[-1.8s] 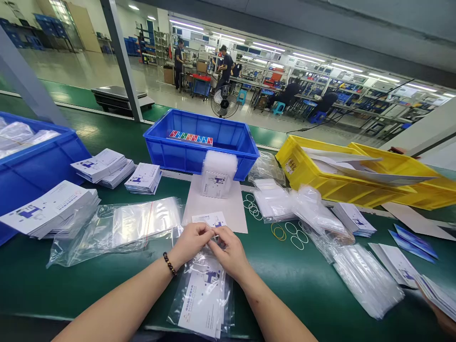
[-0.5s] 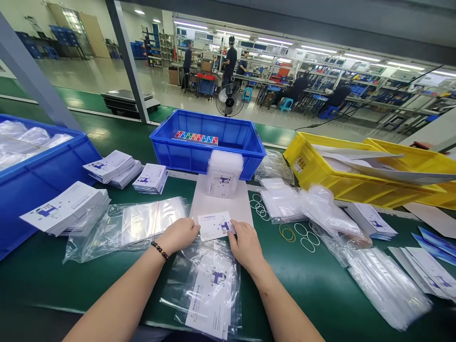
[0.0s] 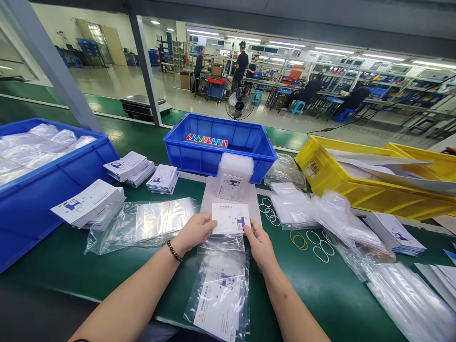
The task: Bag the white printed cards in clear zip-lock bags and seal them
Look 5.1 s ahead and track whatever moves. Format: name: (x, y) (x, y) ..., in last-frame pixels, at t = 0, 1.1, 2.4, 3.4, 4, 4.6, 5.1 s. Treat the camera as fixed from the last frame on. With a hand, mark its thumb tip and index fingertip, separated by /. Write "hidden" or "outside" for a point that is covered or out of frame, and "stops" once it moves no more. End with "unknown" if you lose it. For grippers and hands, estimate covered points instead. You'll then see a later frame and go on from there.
white printed card: (231, 218) (217, 282) (224, 288) hidden hidden hidden hidden
clear zip-lock bag: (222, 266) (218, 280) (222, 282) hidden hidden hidden hidden
small pile of bagged cards: (219, 302) (219, 302) (230, 303) (242, 336) (241, 341) (240, 188) hidden
left hand: (219, 222)/(210, 230) (229, 241)/(228, 237) (210, 305)/(223, 281) (225, 254)/(224, 237) (226, 254)/(227, 239) (231, 173)/(229, 170) (225, 158)/(221, 154)
right hand: (243, 225)/(240, 218) (234, 252)/(232, 256) (232, 258)/(230, 245) (245, 261)/(257, 232) (232, 265)/(236, 239) (236, 194)/(236, 191) unknown

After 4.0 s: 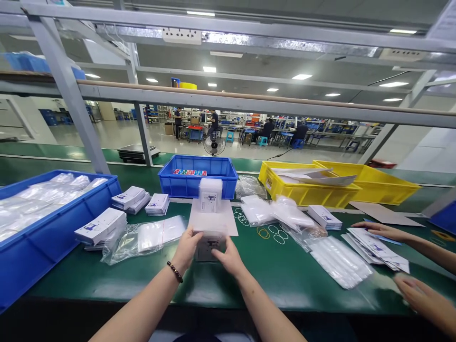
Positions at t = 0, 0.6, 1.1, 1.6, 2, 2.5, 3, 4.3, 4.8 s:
small pile of bagged cards: (209, 247) (212, 196) hidden hidden hidden hidden hidden hidden hidden
left hand: (205, 231)/(206, 225) (208, 191)/(207, 189) (203, 181)/(201, 180) (194, 176)/(197, 176) (207, 209)/(207, 206) (220, 232)/(218, 240) stops
right hand: (213, 249)/(215, 232) (215, 206)/(215, 204) unknown

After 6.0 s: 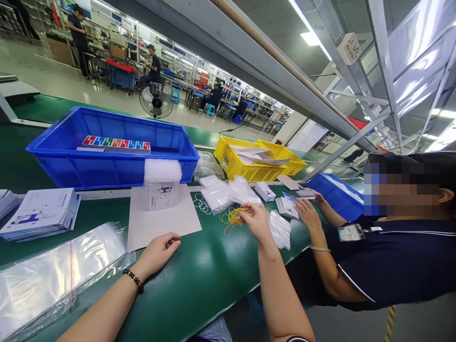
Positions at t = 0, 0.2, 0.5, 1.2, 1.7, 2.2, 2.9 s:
bunch of yellow rubber bands: (234, 217) (220, 225) stops
yellow rubber band: hidden hidden hidden hidden (220, 234) (213, 239) (185, 239)
right hand: (239, 211)/(239, 206) (231, 217)/(230, 215) (228, 223)/(226, 227) (230, 220)/(231, 219) (225, 231)/(225, 230) (217, 239)/(217, 238) (187, 236)/(188, 232)

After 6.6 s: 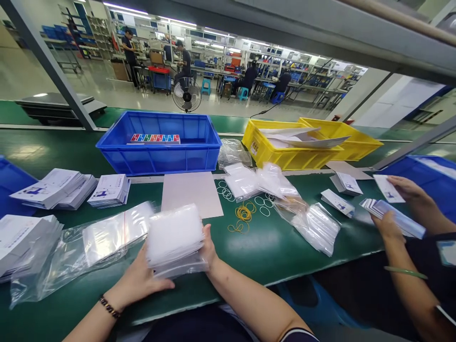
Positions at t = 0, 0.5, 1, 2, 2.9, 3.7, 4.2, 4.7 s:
thick stack of bagged cards: (176, 241) (191, 242) (187, 242) (174, 246) (174, 246) (174, 246) (176, 238) (179, 240)
yellow rubber band: (234, 228) (234, 228) (233, 229) (237, 238) (176, 287) (180, 268) hidden hidden
left hand: (167, 277)/(170, 244) (173, 264)/(180, 229) (178, 261)/(180, 223) (189, 302)/(197, 289) (170, 279)/(172, 293) (140, 245)/(148, 240) (152, 215)/(156, 232) (151, 227)/(157, 233)

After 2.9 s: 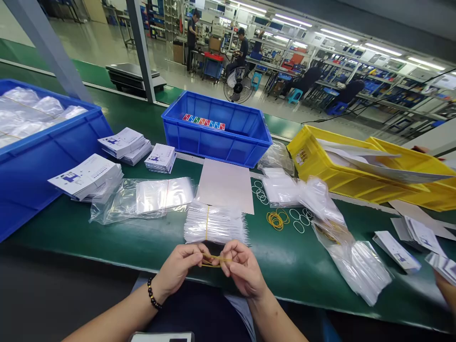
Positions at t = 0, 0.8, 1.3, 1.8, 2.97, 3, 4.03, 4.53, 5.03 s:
thick stack of bagged cards: (215, 224) (215, 224) (214, 218) (215, 220) (212, 222) (212, 222) (212, 231) (219, 220) (197, 225)
yellow rubber band: (207, 222) (207, 222) (208, 218) (210, 220) (215, 216) (215, 216) (215, 228) hidden hidden
yellow rubber band: (213, 260) (216, 246) hidden hidden hidden hidden hidden hidden hidden
left hand: (205, 251)/(203, 264) (184, 212)/(186, 210) (195, 190)/(194, 206) (193, 200)/(194, 207) (207, 228)/(187, 196) (207, 227)/(187, 196) (204, 193)/(203, 200) (231, 247)/(233, 205) (205, 247)/(204, 193)
right hand: (230, 264)/(224, 252) (247, 233)/(250, 242) (245, 196)/(229, 204) unknown

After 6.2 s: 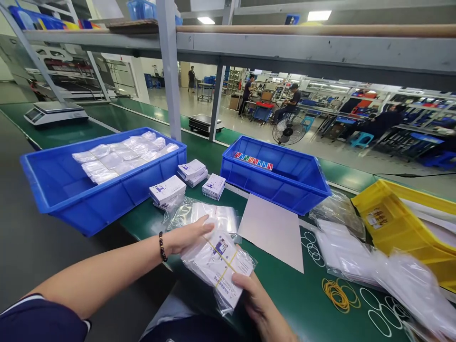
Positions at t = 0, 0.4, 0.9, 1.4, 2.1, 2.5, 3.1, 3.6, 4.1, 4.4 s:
thick stack of bagged cards: (217, 259) (208, 243) (144, 233) (41, 131) (72, 150) (63, 162) (81, 175) (84, 175) (87, 175) (83, 178)
yellow rubber band: (226, 266) (218, 253) (140, 224) (50, 125) hidden hidden hidden hidden hidden hidden
yellow rubber band: (220, 255) (206, 249) (165, 247) hidden hidden hidden hidden hidden hidden hidden
left hand: (213, 222)/(215, 215) (204, 270)/(213, 239) (154, 256)/(158, 227) (66, 164)/(23, 134) (77, 169)/(53, 149) (71, 181)/(59, 162) (88, 189)/(72, 164) (86, 188)/(82, 161) (84, 186)/(85, 159) (81, 189)/(88, 161)
right hand: (235, 273)/(233, 243) (219, 269)/(235, 234) (171, 264)/(190, 203) (64, 161)/(55, 145) (80, 164)/(80, 154) (74, 169)/(76, 161) (89, 161)/(86, 151) (90, 162)/(83, 155) (93, 161)/(90, 156) (92, 162)/(90, 159)

